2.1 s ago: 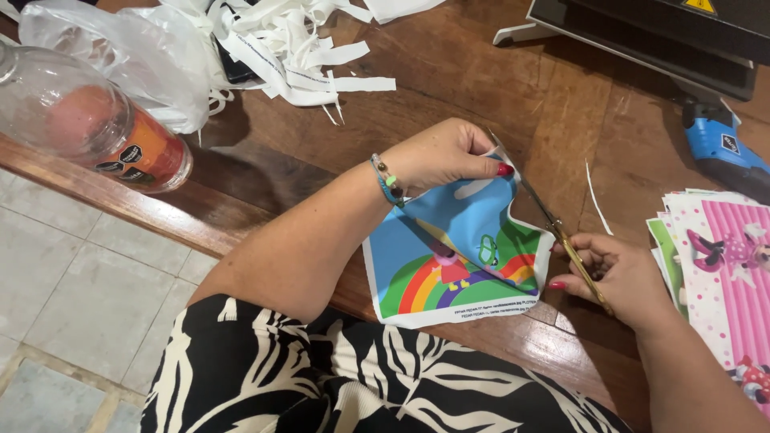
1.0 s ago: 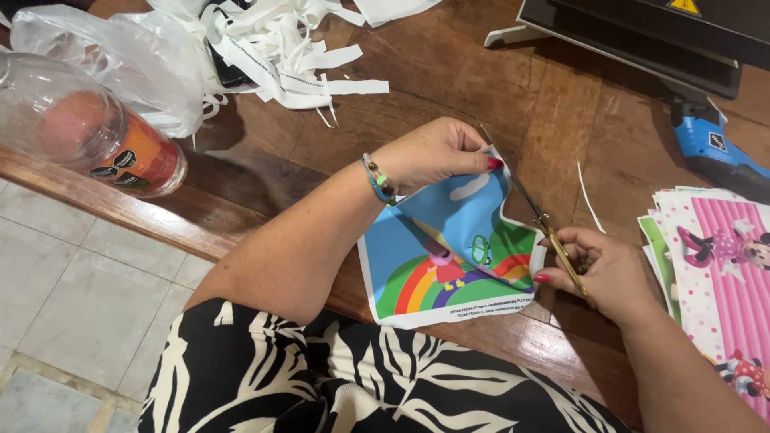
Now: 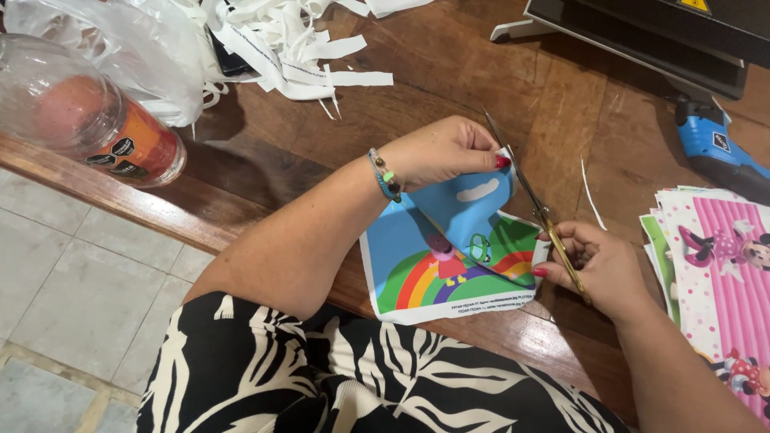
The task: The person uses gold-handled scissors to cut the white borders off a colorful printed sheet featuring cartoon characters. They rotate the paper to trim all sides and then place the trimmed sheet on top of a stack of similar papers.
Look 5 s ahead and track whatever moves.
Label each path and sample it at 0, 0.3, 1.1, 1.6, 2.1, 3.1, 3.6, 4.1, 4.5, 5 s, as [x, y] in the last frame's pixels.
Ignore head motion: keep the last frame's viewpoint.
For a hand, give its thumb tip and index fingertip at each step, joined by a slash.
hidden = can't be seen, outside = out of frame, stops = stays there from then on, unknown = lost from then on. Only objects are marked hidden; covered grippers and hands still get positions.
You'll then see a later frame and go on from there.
gold-handled scissors: [543, 215] [542, 215] [541, 220] [580, 192] [634, 183] [606, 188] [613, 178] [630, 190] [637, 208] [650, 377]
Peppa Pig printed sheet: [450, 245] [450, 246] [449, 249] [443, 264] [451, 255] [459, 252] [616, 337] [461, 195] [468, 201] [469, 207]
thin white border sliver: hidden hidden hidden [517, 174] [539, 179] hidden hidden hidden hidden hidden
left hand: [507, 161]/[493, 179] [503, 160]/[476, 173] [499, 174]/[463, 172] [492, 211]/[445, 224] [514, 176]/[497, 171] [502, 209]/[496, 179] [649, 313]/[702, 302] [461, 131]/[450, 76] [510, 303]/[533, 290] [503, 286]/[509, 278]
right hand: [535, 272]/[541, 241] [535, 273]/[542, 241] [534, 274]/[542, 242] [566, 247]/[575, 230] [600, 229]/[619, 215] [583, 227]/[609, 211] [590, 224]/[616, 203] [600, 208]/[634, 193] [603, 206]/[640, 203] outside/[646, 408]

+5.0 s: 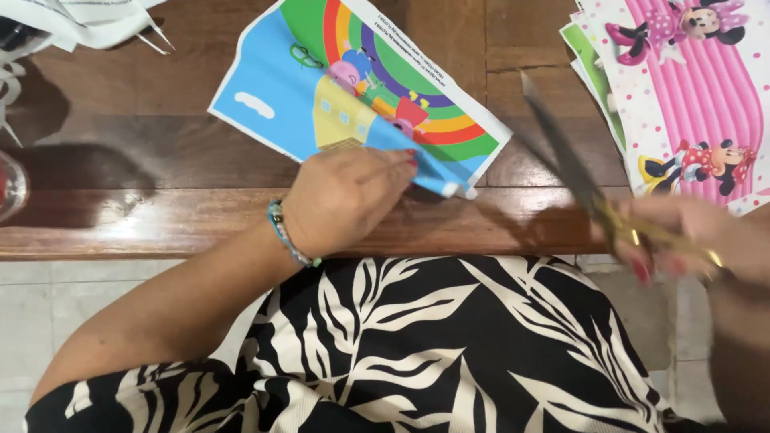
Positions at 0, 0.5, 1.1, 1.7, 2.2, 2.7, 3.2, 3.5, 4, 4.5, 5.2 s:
gold-handled scissors: [598, 207] [576, 225] [579, 186] [586, 182] [592, 184] [587, 179] [574, 171] [564, 165] [563, 158] [556, 150] [541, 140]
Peppa Pig printed sheet: [359, 102] [358, 122] [358, 129] [359, 133] [361, 133] [363, 136] [368, 137] [371, 132] [375, 130] [379, 127] [384, 127]
left hand: [408, 179]/[414, 167] [400, 228]/[400, 217] [457, 250]/[483, 188] [462, 252]/[487, 190] [463, 252]/[487, 189] [464, 253]/[489, 191] [466, 252]/[490, 191] stops
right hand: [652, 249]/[600, 237] [617, 260]/[586, 264] [610, 238]/[596, 216] [611, 238]/[599, 198] [610, 244]/[609, 201] [606, 237]/[602, 197] [594, 231]/[590, 195] [579, 227]/[580, 195] [580, 218]/[581, 186] [575, 209]/[574, 180] [550, 201]/[559, 173]

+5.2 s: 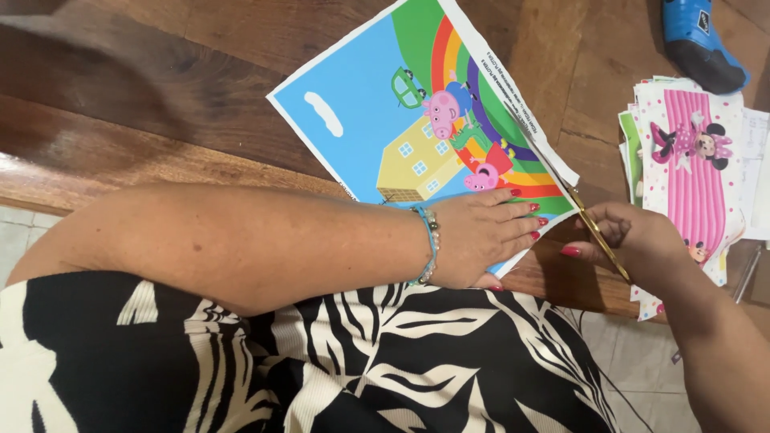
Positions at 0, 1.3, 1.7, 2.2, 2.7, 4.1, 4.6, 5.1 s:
gold-handled scissors: [574, 198] [570, 189] [565, 180] [559, 172] [555, 166] [543, 143] [540, 135] [538, 126]
right hand: [569, 255]/[580, 232] [566, 243]/[586, 223] [566, 235]/[581, 210] [561, 226]/[575, 206] [555, 220]/[570, 204] [546, 200]/[561, 187] [538, 192]/[553, 179] [537, 183]/[551, 170]

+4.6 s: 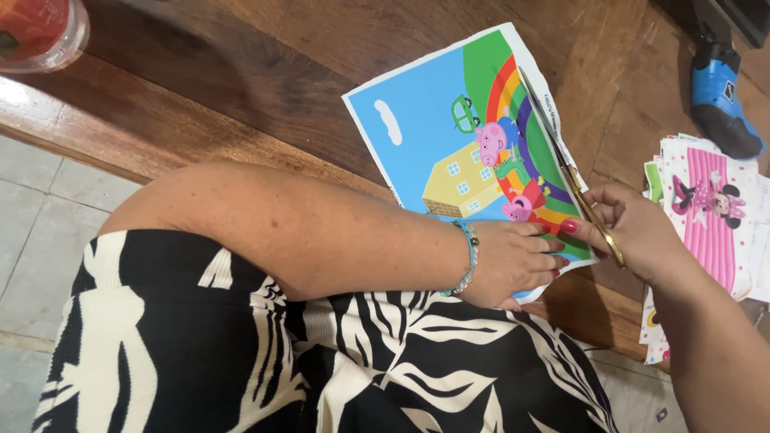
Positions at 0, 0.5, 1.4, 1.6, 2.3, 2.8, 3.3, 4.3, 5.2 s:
gold-handled scissors: [570, 174] [569, 167] [566, 155] [566, 150] [561, 139] [556, 134] [553, 126] [551, 104] [545, 88]
right hand: [563, 227]/[578, 217] [562, 219]/[577, 209] [557, 204]/[578, 202] [557, 200]/[576, 192] [550, 188]/[569, 177] [547, 178]/[566, 179] [547, 172]/[565, 172] [545, 153]/[569, 151] [539, 136]/[571, 132]

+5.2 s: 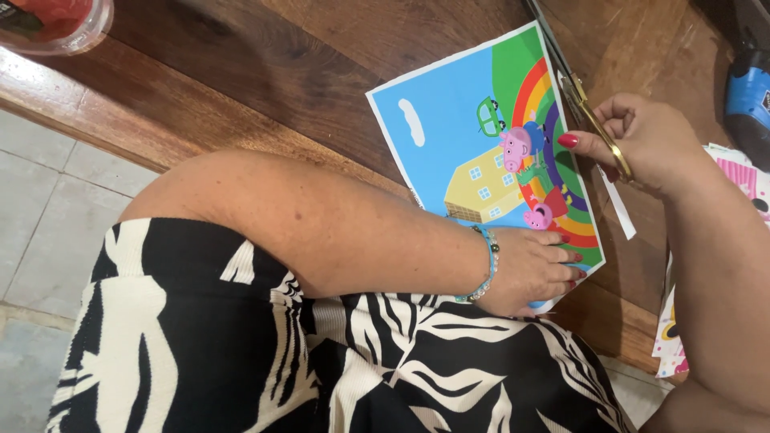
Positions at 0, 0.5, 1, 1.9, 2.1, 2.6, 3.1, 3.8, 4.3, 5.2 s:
gold-handled scissors: [574, 90] [711, 125] [682, 146] hidden hidden outside stops
Peppa Pig printed sheet: [488, 164] [489, 183] [489, 183] [574, 182] [575, 169] [575, 165] [495, 168] [533, 163] [551, 152] [565, 144]
white border strip with printed text: [616, 202] [618, 139] outside hidden hidden hidden hidden hidden hidden hidden
left hand: [536, 314]/[566, 287] [591, 232]/[607, 153] outside [557, 97]/[569, 60] [543, 85]/[540, 67] [510, 148]/[509, 120] [477, 9]/[459, 1] [488, 101]/[481, 88] [531, 27]/outside [583, 106]/[618, 76]
right hand: [563, 140]/[597, 138] [646, 192]/[678, 159] [637, 183]/[672, 156] [692, 150]/[709, 141] [696, 151]/[721, 142] [676, 169]/[719, 136] [666, 150]/[684, 155] [647, 175]/[664, 176] [684, 146]/[718, 151] [670, 153]/[709, 135]

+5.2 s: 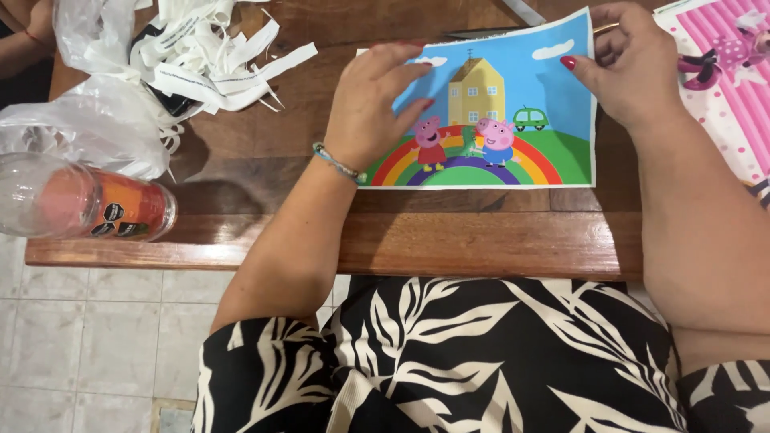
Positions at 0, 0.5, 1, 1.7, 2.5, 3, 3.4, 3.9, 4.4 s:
gold-handled scissors: [529, 18] [529, 18] [529, 18] [529, 18] [529, 18] [542, 55] [551, 86] [612, 210] [649, 246]
Peppa Pig printed sheet: [479, 111] [515, 126] [496, 143] [513, 174] [386, 182] [380, 182] [379, 177] [410, 153] [407, 144]
left hand: [425, 90]/[422, 61] [360, 72]/[352, 64] [368, 79]/[362, 83] [479, 155]/[445, 160] [281, 214]/[308, 199] [342, 283]/[364, 238] [339, 239]/[355, 235] [440, 237]/[468, 169] [407, 213]/[442, 182]
right hand: [568, 60]/[588, 24] [615, 144]/[638, 109] [565, 216]/[562, 172] [618, 106]/[604, 93] [501, 169]/[484, 147] [580, 95]/[576, 77] [590, 142]/[583, 132] [637, 296]/[660, 246] [706, 286]/[671, 268]

